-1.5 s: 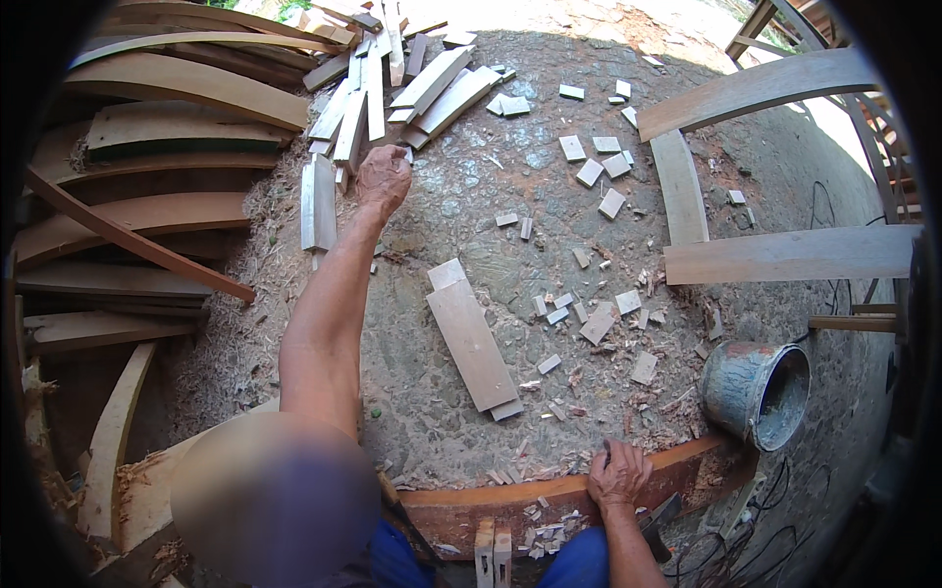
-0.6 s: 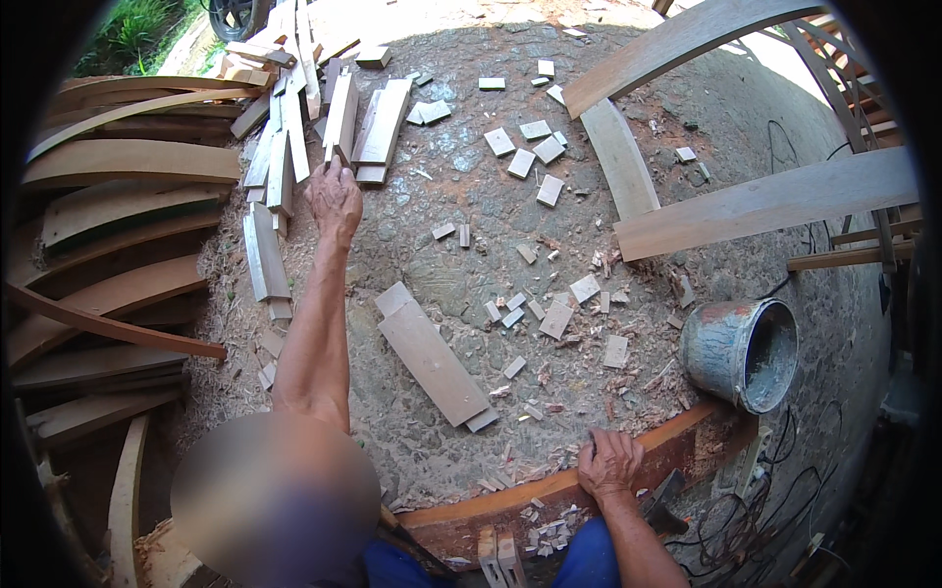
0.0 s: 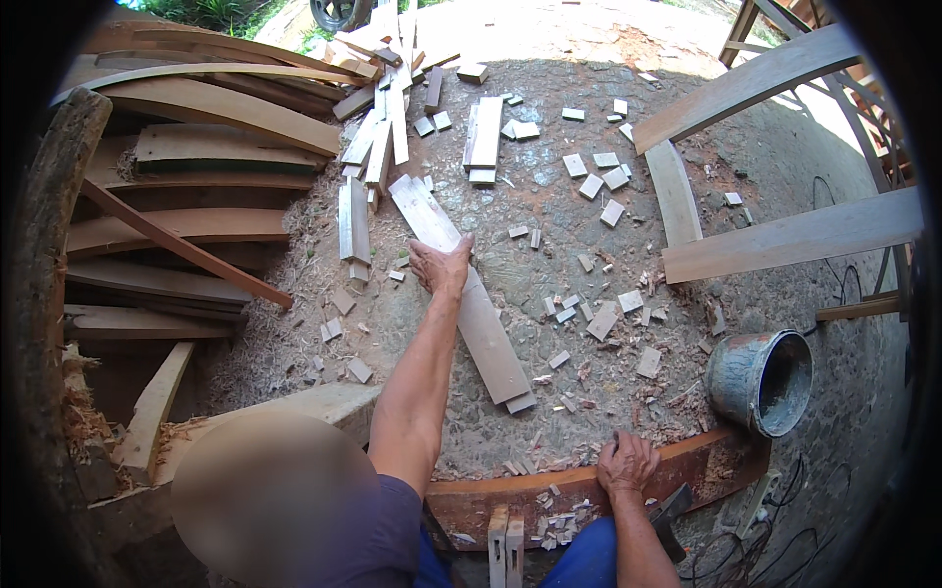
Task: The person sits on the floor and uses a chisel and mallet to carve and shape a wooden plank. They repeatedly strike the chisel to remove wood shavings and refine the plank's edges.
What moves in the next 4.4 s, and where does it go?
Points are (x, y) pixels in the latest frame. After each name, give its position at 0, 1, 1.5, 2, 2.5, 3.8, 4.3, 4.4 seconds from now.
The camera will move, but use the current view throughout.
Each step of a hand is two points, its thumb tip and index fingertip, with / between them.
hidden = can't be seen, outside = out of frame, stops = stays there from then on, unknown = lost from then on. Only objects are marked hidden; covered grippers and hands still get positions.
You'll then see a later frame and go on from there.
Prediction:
short pale plank with tenoned ends: (430, 223) (415, 480) (318, 530) (342, 519) (380, 500) (464, 526) (453, 507) (462, 510)
narrow chisel with wooden handle: (427, 512) (427, 512) (427, 512) (434, 455) (470, 429) stops
left hand: (469, 239)/(407, 243) (408, 483)/(420, 441) (364, 531)/(344, 509) (387, 525)/(365, 501) (418, 509)/(393, 479) (428, 528)/(438, 501) (434, 504)/(429, 489) (437, 507)/(431, 493)
right hand: (612, 445)/(619, 434) (603, 429)/(609, 423) (538, 448)/(538, 429) (466, 474)/(463, 467) (492, 519)/(508, 487) (656, 561)/(666, 546) (578, 569)/(583, 549) (569, 565)/(573, 545)

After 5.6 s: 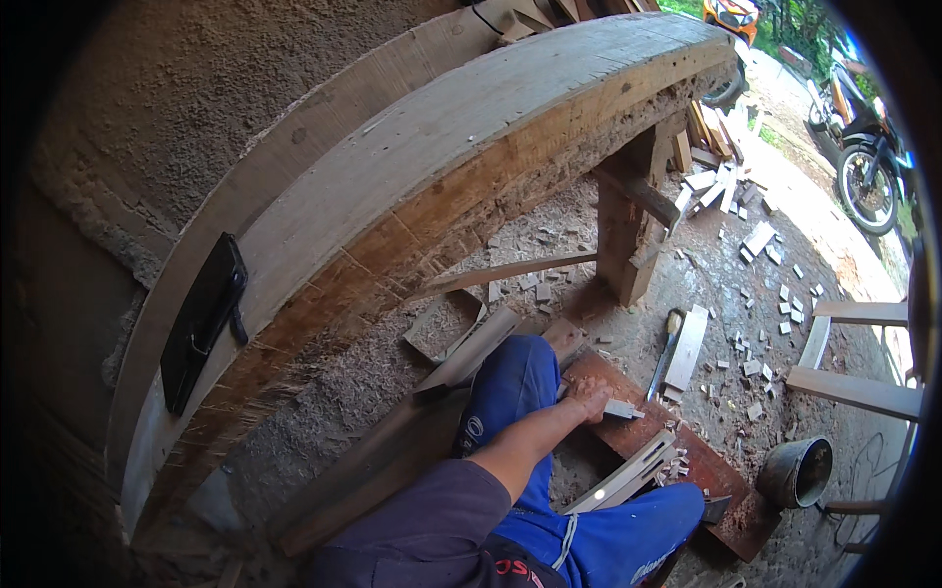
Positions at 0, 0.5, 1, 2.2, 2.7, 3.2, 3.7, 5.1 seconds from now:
short pale plank with tenoned ends: (614, 407) (603, 390) (600, 377) (602, 400) (640, 381) (508, 368) (444, 368) (561, 453)
wide chisel with blue handle: hidden hidden hidden hidden (442, 399) (442, 399) hidden (615, 487)
left hand: (590, 406)/(595, 401) (596, 401)/(591, 386) (593, 396)/(591, 381) (589, 400)/(594, 393) (651, 394)/(654, 371) (511, 381)/(501, 345) (449, 387)/(453, 343) (560, 467)/(565, 430)
right hand: (635, 554)/(648, 550) outside outside outside (641, 456)/(675, 438) (621, 464)/(646, 435) (483, 413)/(477, 394) (602, 518)/(617, 506)

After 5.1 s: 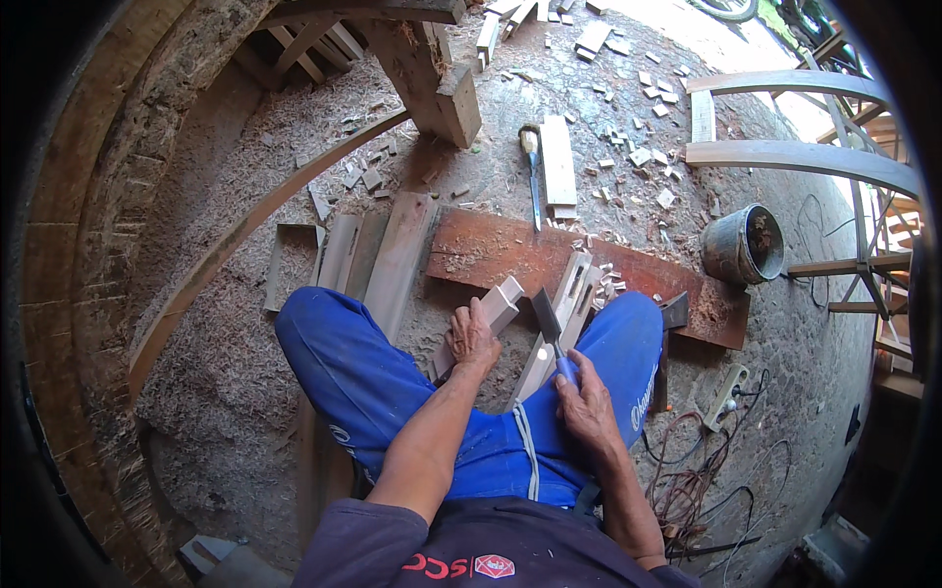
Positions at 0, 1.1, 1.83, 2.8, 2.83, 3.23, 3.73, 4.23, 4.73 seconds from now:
wide chisel with blue handle: (555, 341) (533, 342) (535, 336) (532, 326) (532, 328) (531, 326) (536, 328) (540, 328) (530, 314)
right hand: (560, 379)/(569, 357) (544, 374)/(548, 352) (550, 367)/(550, 348) (542, 363)/(545, 343) (542, 364)/(545, 344) (545, 363)/(545, 347) (548, 355)/(544, 340) (548, 351)/(546, 334) (538, 335)/(535, 319)

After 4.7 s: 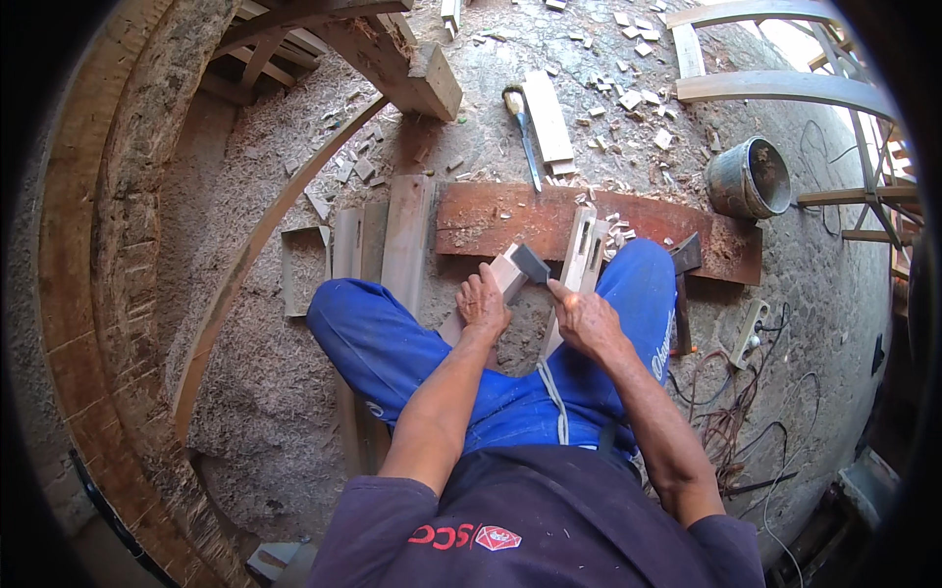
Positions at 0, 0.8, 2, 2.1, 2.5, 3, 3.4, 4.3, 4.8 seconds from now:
short pale plank with tenoned ends: (487, 293) (487, 287) (491, 296) (490, 295) (491, 294) (492, 295) (492, 294) (496, 281) (480, 264)
wide chisel with blue handle: (546, 281) (552, 285) (542, 270) (549, 280) (545, 276) (541, 272) (549, 281) (541, 269) (576, 261)
left hand: (503, 308)/(483, 261) (502, 307)/(484, 268) (506, 312)/(484, 266) (507, 310)/(484, 264) (509, 312)/(486, 265) (505, 310)/(484, 264) (506, 310)/(485, 265) (503, 309)/(482, 264) (487, 282)/(459, 261)
right hand: (558, 298)/(553, 282) (564, 308)/(557, 290) (554, 294)/(545, 271) (561, 303)/(553, 278) (557, 301)/(550, 276) (554, 296)/(544, 271) (562, 303)/(553, 280) (551, 297)/(539, 271) (578, 289)/(589, 270)

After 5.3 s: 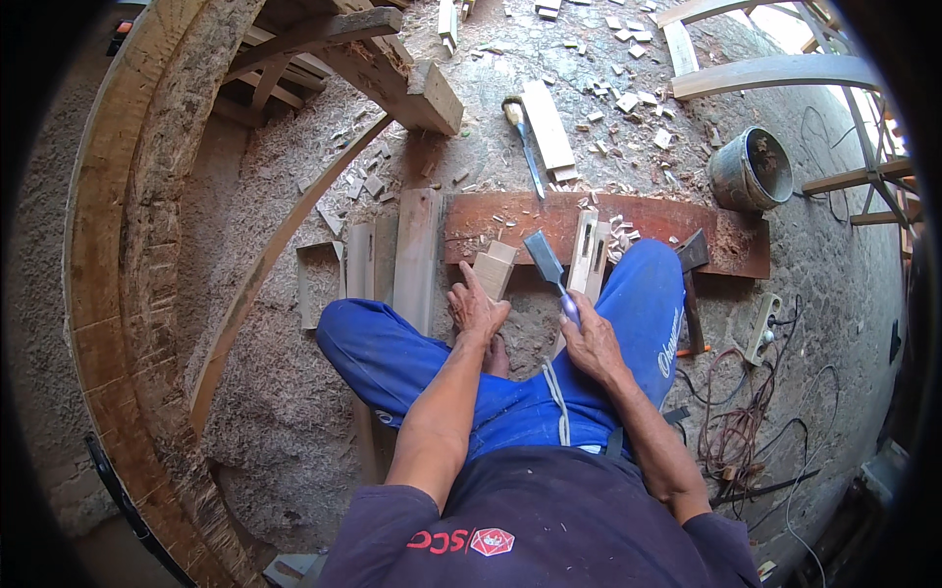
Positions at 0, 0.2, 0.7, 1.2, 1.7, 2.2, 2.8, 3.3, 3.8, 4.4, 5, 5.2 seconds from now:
short pale plank with tenoned ends: (487, 279) (496, 295) (501, 299) (509, 292) stops
wide chisel with blue handle: (558, 282) (563, 281) (562, 305) (556, 306) (555, 308) (554, 301) (559, 298) (558, 291) (548, 275) stops
left hand: (500, 308)/(455, 265) (512, 311)/(468, 273) (517, 316)/(474, 278) (524, 311)/(481, 276) (522, 313)/(483, 277) stops
right hand: (563, 318)/(570, 290) (567, 316)/(576, 292) (574, 337)/(576, 310) (572, 337)/(568, 313) (566, 338)/(564, 314) (568, 335)/(567, 310) (574, 321)/(568, 303) (572, 312)/(566, 296) (559, 293)/(552, 274) stops

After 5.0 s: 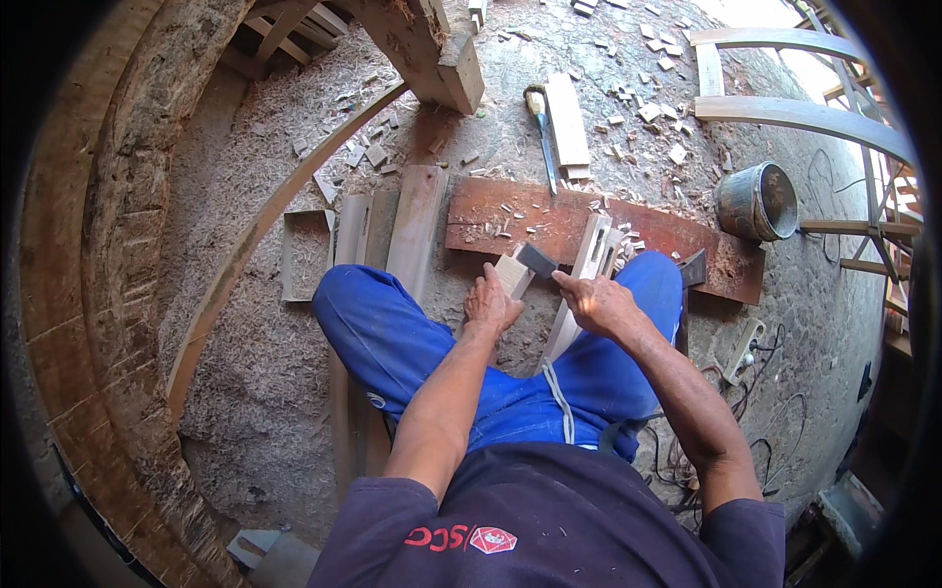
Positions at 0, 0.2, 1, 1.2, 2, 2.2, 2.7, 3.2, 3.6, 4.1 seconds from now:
short pale plank with tenoned ends: (505, 282) (506, 281) (472, 235) (475, 256) (505, 278) (508, 281) (511, 280) stops
wide chisel with blue handle: (555, 273) (549, 270) (619, 235) (621, 234) (610, 244) (598, 262) (575, 299) (565, 304) (571, 299) (560, 272)
left hand: (514, 304)/(484, 263) (516, 305)/(488, 268) (455, 234)/(458, 227) (475, 259)/(476, 276) (511, 302)/(495, 270) (516, 309)/(489, 276) (527, 302)/(491, 269) (526, 303)/(498, 277) stops
right hand: (565, 290)/(557, 274) (560, 288)/(554, 272) (623, 260)/(620, 240) (623, 260)/(620, 240) (606, 277)/(616, 253) (595, 300)/(604, 272) (582, 334)/(586, 306) (573, 341)/(577, 313) (584, 331)/(580, 307) (566, 306)/(562, 287)

